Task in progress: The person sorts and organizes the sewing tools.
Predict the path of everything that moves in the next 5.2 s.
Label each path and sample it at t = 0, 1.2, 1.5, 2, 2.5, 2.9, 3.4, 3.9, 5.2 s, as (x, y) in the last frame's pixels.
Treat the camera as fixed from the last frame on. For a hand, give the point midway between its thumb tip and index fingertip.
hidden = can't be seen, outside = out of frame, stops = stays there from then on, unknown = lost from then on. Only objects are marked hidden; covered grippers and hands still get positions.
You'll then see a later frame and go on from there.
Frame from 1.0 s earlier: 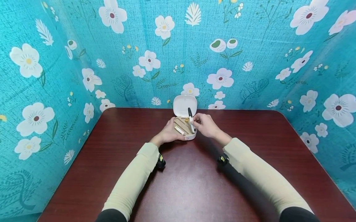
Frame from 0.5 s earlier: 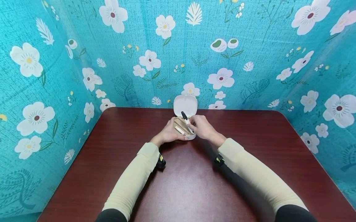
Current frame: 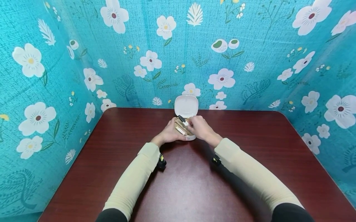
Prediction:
left hand: (186, 128) (186, 128) (182, 121) (177, 107) (180, 108) (181, 110) (181, 112) (180, 110) (182, 119)
right hand: (192, 127) (195, 127) (201, 113) (199, 104) (199, 106) (198, 106) (196, 110) (194, 113) (194, 119)

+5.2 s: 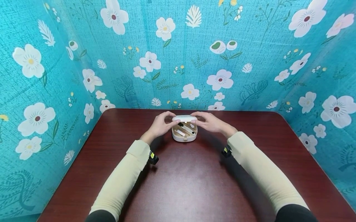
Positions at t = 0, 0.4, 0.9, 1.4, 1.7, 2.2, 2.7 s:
left hand: (181, 119) (182, 122) (182, 126) (183, 127) (183, 127) stops
right hand: (193, 119) (193, 122) (194, 126) (194, 127) stops

